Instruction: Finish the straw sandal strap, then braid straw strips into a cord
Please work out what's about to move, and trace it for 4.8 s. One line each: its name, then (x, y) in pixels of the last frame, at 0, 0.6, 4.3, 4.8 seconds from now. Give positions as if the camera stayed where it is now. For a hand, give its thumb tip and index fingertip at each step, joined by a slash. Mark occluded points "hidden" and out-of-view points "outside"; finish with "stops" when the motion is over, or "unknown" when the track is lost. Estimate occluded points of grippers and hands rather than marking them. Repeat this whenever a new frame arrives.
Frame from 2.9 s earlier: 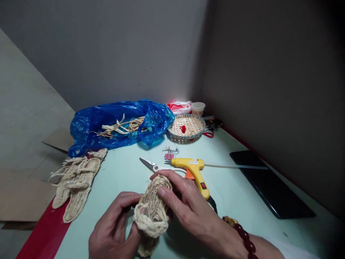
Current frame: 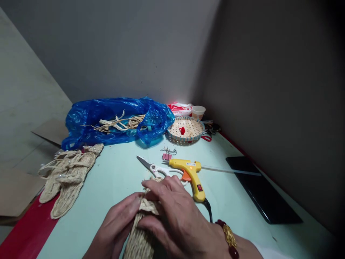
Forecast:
woven straw sandal with braided strap: (143, 223) (152, 215) (117, 219) (117, 213)
right hand: (144, 219)/(145, 186) (159, 175)/(158, 191) (162, 210)/(152, 199) (138, 193)/(137, 174)

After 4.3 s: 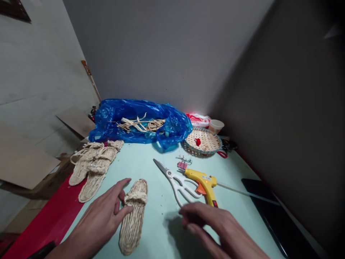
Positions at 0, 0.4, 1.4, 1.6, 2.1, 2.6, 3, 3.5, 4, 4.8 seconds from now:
woven straw sandal with braided strap: (134, 214) (137, 211) (169, 194) (168, 195) (166, 198) (164, 201) (163, 206) (162, 218) (142, 203) (143, 198)
left hand: (130, 200)/(129, 181) (136, 199)/(134, 180) (166, 184)/(164, 175) (164, 184)/(161, 179) (165, 187)/(159, 187) (160, 189)/(165, 181) (161, 189)/(167, 184) (150, 205)/(157, 201) (126, 192)/(133, 185) unknown
right hand: (184, 218)/(174, 205) (159, 195)/(158, 177) (172, 183)/(173, 178) (171, 184)/(172, 181) (172, 187)/(176, 192) (169, 193)/(167, 193) (170, 195)/(166, 197) (166, 201)/(162, 209) (152, 178)/(144, 184) (159, 221)/(151, 220)

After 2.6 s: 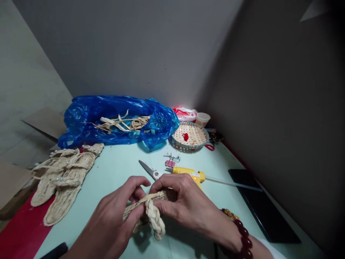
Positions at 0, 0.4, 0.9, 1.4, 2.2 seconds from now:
woven straw sandal with braided strap: (148, 210) (148, 216) (148, 228) (126, 214) (127, 207)
left hand: (142, 198)/(148, 188) (143, 199)/(150, 191) (133, 216)/(140, 212) (105, 206)/(112, 196) unknown
right hand: (151, 203)/(150, 202) (154, 204)/(149, 206) (151, 209)/(147, 219) (135, 184)/(126, 193) (140, 239)/(131, 239)

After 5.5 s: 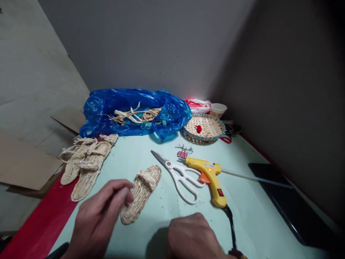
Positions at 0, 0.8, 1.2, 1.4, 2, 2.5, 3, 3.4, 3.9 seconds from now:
woven straw sandal with braided strap: (141, 194) (138, 191) (148, 210) (154, 214) (164, 217) (161, 211) (165, 189) (155, 201) (156, 204)
left hand: (128, 188)/(133, 189) (138, 174)/(133, 167) (140, 195)/(135, 183) (145, 198)/(140, 185) (153, 211)/(148, 190) (161, 215)/(154, 197) unknown
right hand: (170, 244)/outside (167, 223)/(174, 242) (166, 217)/(166, 229) (181, 199)/(179, 213) (175, 210)/(165, 208) (172, 220)/(158, 215) (163, 230)/(140, 206) (179, 222)/(159, 200) (166, 202)/(160, 179)

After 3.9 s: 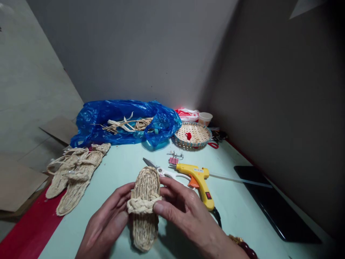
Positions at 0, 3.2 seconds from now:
woven straw sandal with braided strap: (145, 208) (153, 165)
left hand: (132, 200)/(134, 184) (157, 159)/(154, 150)
right hand: (153, 203)/(148, 183) (219, 199)/(208, 202)

